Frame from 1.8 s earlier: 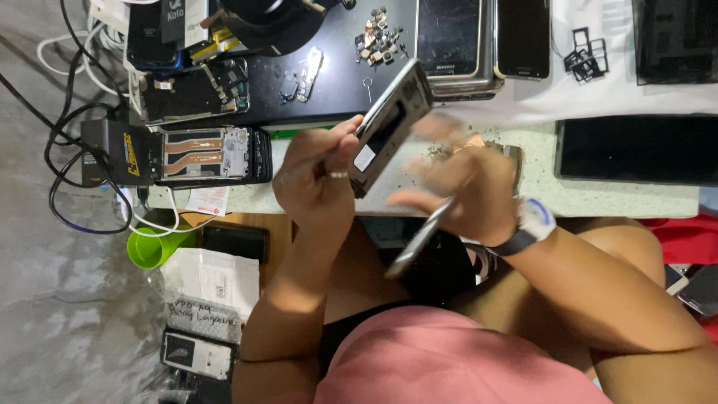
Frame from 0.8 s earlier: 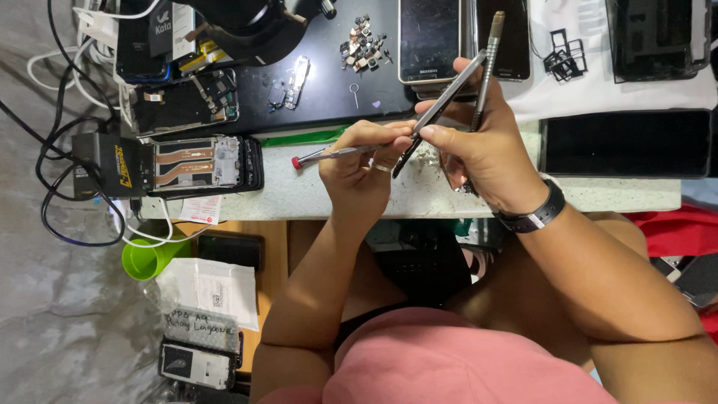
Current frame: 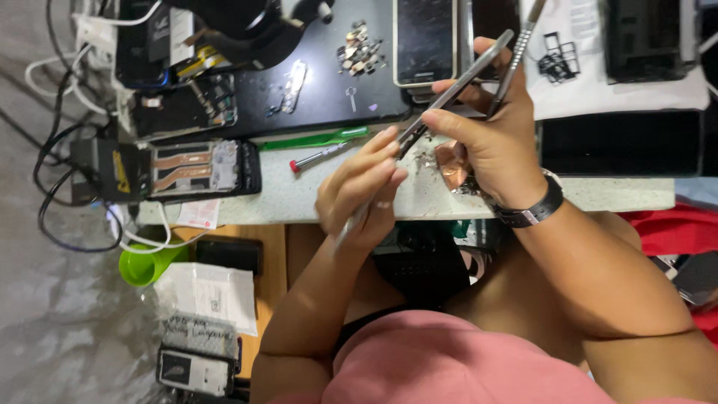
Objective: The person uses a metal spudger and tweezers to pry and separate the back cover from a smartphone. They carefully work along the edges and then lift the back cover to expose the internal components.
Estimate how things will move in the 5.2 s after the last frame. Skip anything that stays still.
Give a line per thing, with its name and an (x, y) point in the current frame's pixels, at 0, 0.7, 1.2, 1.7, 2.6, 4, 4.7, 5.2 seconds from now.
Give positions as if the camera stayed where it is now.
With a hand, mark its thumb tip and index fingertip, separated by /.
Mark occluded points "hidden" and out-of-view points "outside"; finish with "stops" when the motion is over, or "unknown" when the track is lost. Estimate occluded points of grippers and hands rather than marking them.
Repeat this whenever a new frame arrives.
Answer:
silver smartphone frame: (451, 95) (457, 89) (444, 88) (440, 101) (458, 91) (473, 73) (513, 61) (509, 63)
thin metal spudger: (361, 211) (416, 208) (360, 156) (356, 140) (402, 209) (370, 204) (379, 173) (373, 170)
ribbed metal tool with brass tip: (516, 56) (499, 73) (491, 70) (493, 76) (500, 81) (557, 38) (575, 37) (557, 47)
left hand: (407, 166)/(391, 155) (432, 145)/(438, 130) (423, 124)/(417, 115) (414, 126)/(408, 117) (437, 150)/(427, 145) (427, 145)/(409, 138) (427, 148)/(409, 143) (424, 141)/(406, 145)
right hand: (430, 121)/(475, 48) (426, 132)/(474, 58) (424, 135)/(471, 54) (413, 130)/(465, 49) (420, 131)/(481, 56) (464, 67)/(488, 37) (548, 13)/(488, 12) (548, 39)/(487, 50)

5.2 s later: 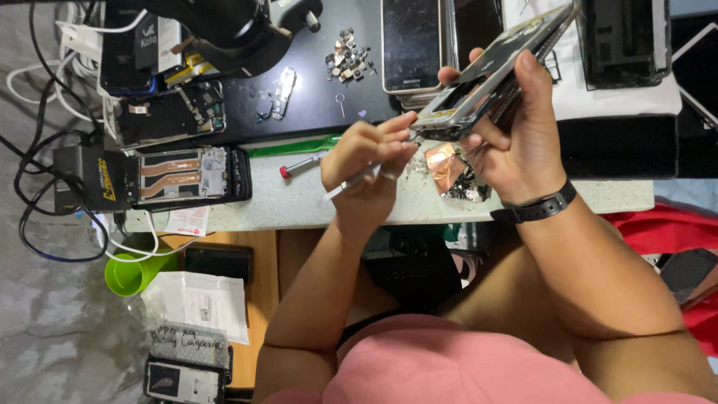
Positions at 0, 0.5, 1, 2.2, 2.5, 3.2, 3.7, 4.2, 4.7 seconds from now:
silver smartphone frame: (494, 73) (481, 76) (433, 60) (400, 104) (402, 113) (422, 98) stops
thin metal spudger: (365, 176) (364, 173) (305, 162) (348, 160) (319, 157) (382, 212) (384, 213) (391, 213) (348, 175)
ribbed metal tool with brass tip: (538, 58) (500, 100) (525, 55) (427, 166) (446, 148) (510, 76) (518, 69) (514, 73) (515, 83)
left hand: (415, 148)/(397, 151) (415, 143)/(394, 146) (361, 131)/(341, 126) (390, 126)/(381, 127) (386, 125)/(373, 119) (398, 171)/(389, 177) (399, 168)/(392, 177) (400, 166)/(394, 172) (385, 150)/(373, 152)
right hand: (530, 50)/(474, 61) (525, 56)/(467, 65) (463, 93)/(464, 84) (393, 134)/(410, 100) (391, 134)/(423, 95) (417, 76)/(462, 44) (428, 87)/(469, 59) (420, 82)/(464, 49) (420, 81)/(461, 39)

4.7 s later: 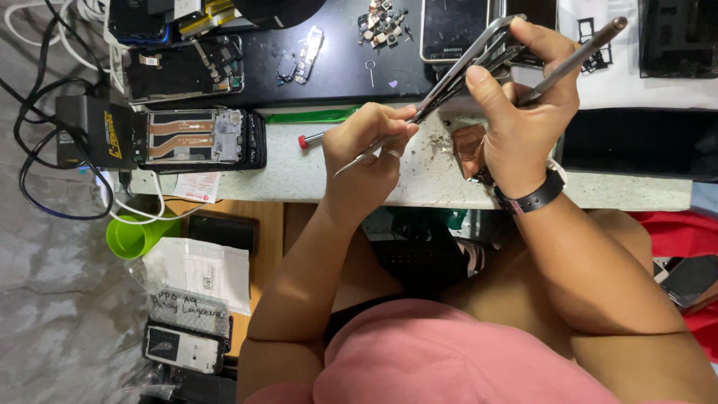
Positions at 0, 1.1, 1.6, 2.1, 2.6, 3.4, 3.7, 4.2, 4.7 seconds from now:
silver smartphone frame: (462, 70) (459, 87) (450, 93) (453, 94) (450, 89) (451, 84) (457, 83) (457, 81) (441, 93)
thin metal spudger: (370, 150) (368, 113) (385, 104) (406, 94) (430, 83) (427, 74) (429, 73) (423, 76) (408, 90)
ribbed metal tool with brass tip: (572, 62) (565, 81) (554, 99) (539, 86) (558, 67) (555, 64) (530, 51) (535, 58) (524, 49)
left hand: (412, 127)/(399, 128) (399, 107)/(405, 76) (458, 157)/(467, 52) (456, 155)/(453, 63) (456, 130)/(443, 69) (450, 137)/(440, 67) (448, 131)/(443, 73) (451, 129)/(442, 75) (439, 128)/(437, 85)
right hand: (464, 52)/(517, 6) (465, 86)/(502, 46) (453, 115)/(484, 60) (457, 133)/(486, 34) (450, 125)/(477, 38) (450, 121)/(482, 33) (449, 112)/(482, 35) (449, 103)/(487, 47) (444, 107)/(470, 53)

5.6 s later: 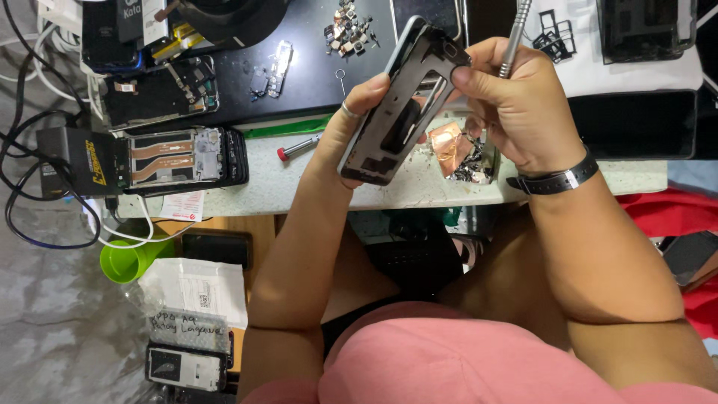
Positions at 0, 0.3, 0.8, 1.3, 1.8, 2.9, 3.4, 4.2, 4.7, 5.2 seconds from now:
silver smartphone frame: (404, 104) (454, 52) (496, 11) (495, 20) (530, 5) (533, 7) (532, 7) (513, 8) (496, 82) (411, 127)
thin metal spudger: hidden hidden (330, 104) (347, 124) (354, 77) (387, 98) (388, 97) (371, 84) (349, 65) (334, 59)
ribbed metal tool with brass tip: (515, 36) (578, 26) (633, 13) (639, 8) outside outside outside outside (676, 68) (464, 238)
black NFC antenna sheet: hidden hidden hidden hidden hidden hidden hidden hidden (464, 70) (408, 120)
left hand: (377, 78)/(418, 95) (361, 57)/(388, 97) (348, 97)/(376, 109) (388, 115)/(374, 124) (403, 50)/(381, 46) (426, 73)/(406, 81) (427, 72)/(408, 79) (413, 65)/(400, 18) (397, 74)/(405, 67) (387, 68)/(390, 45)
right hand: (461, 69)/(467, 67) (525, 27)/(536, 31) (580, 1)/(582, 14) (577, 6)/(587, 19) outside/(621, 2) outside/(621, 1) outside/(619, 0) outside/(608, 10) (564, 51)/(577, 77) (461, 183)/(452, 179)

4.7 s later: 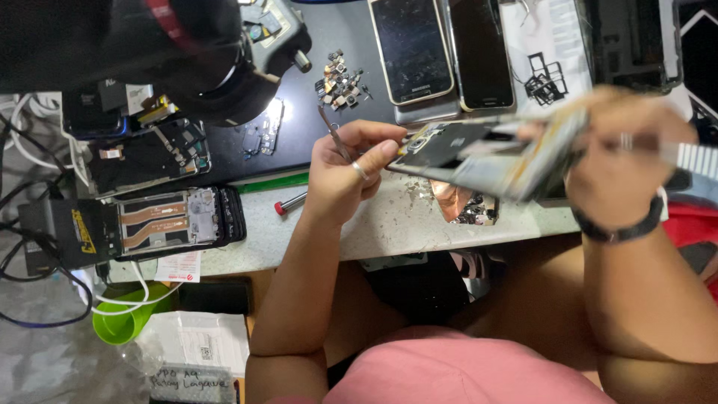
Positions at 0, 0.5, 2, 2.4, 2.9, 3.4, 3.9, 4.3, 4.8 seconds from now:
silver smartphone frame: (488, 155) (406, 203) (395, 173) (414, 190) (417, 193) stops
thin metal spudger: (339, 141) (323, 138) (417, 276) (420, 283) (425, 282) (424, 291) (425, 290) (428, 290) (433, 288)
ribbed metal tool with brass tip: (668, 151) (470, 320) (598, 130) (513, 105) (499, 109) (499, 110) (497, 110) (496, 109) (488, 112)
black NFC antenna sheet: (454, 144) (403, 196) (391, 173) (412, 184) (416, 189) stops
left hand: (388, 147)/(395, 138) (378, 143)/(378, 119) (422, 236)/(408, 237) (424, 248)/(417, 247) (434, 251)/(420, 250) (436, 265)/(427, 252) (433, 262)/(425, 253) (439, 261)/(427, 255) (445, 256)/(426, 256)
right hand: (553, 126)/(569, 152) (462, 259)/(453, 258) (505, 150)/(499, 132) (465, 146)/(443, 140) (454, 155)/(443, 148) (454, 160)/(447, 154) stops

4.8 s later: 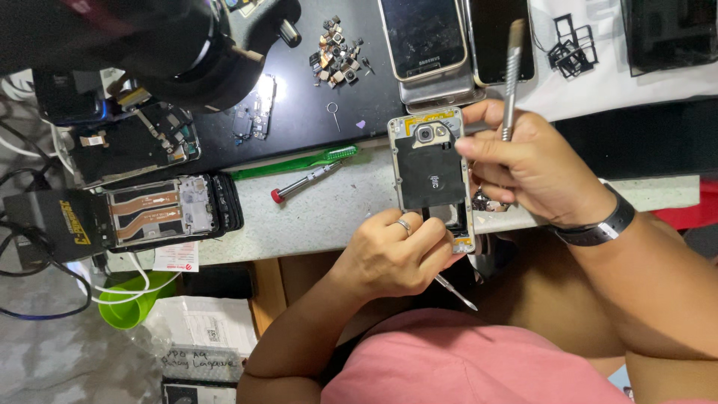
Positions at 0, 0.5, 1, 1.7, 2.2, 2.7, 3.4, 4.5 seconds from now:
silver smartphone frame: (431, 182) (431, 181) (428, 182) (427, 176) (429, 176) (429, 184) (437, 194) (439, 214)
thin metal spudger: (444, 283) (447, 283) (445, 280) (442, 273) (446, 278) (420, 257) (391, 176) (395, 157)
ribbed metal tool with brass tip: (510, 84) (494, 95) (495, 93) (495, 93) (497, 90) (497, 93) (483, 105) (483, 108)
black NFC antenna sheet: (430, 176) (431, 178) (427, 177) (426, 172) (428, 170) (429, 174) (411, 133) (414, 132)
left hand: (457, 248)/(436, 248) (462, 248)/(434, 251) (457, 247)/(434, 249) (453, 246)/(432, 240) (455, 250)/(447, 231) (426, 206)/(420, 181) (400, 142)/(393, 144) (425, 143)/(415, 133)
right hand: (466, 144)/(455, 131) (459, 149)/(456, 136) (466, 158)/(452, 132) (462, 150)/(450, 132) (465, 148)/(447, 133) (465, 149)/(446, 132) (455, 163)/(434, 140) (455, 163)/(429, 160)

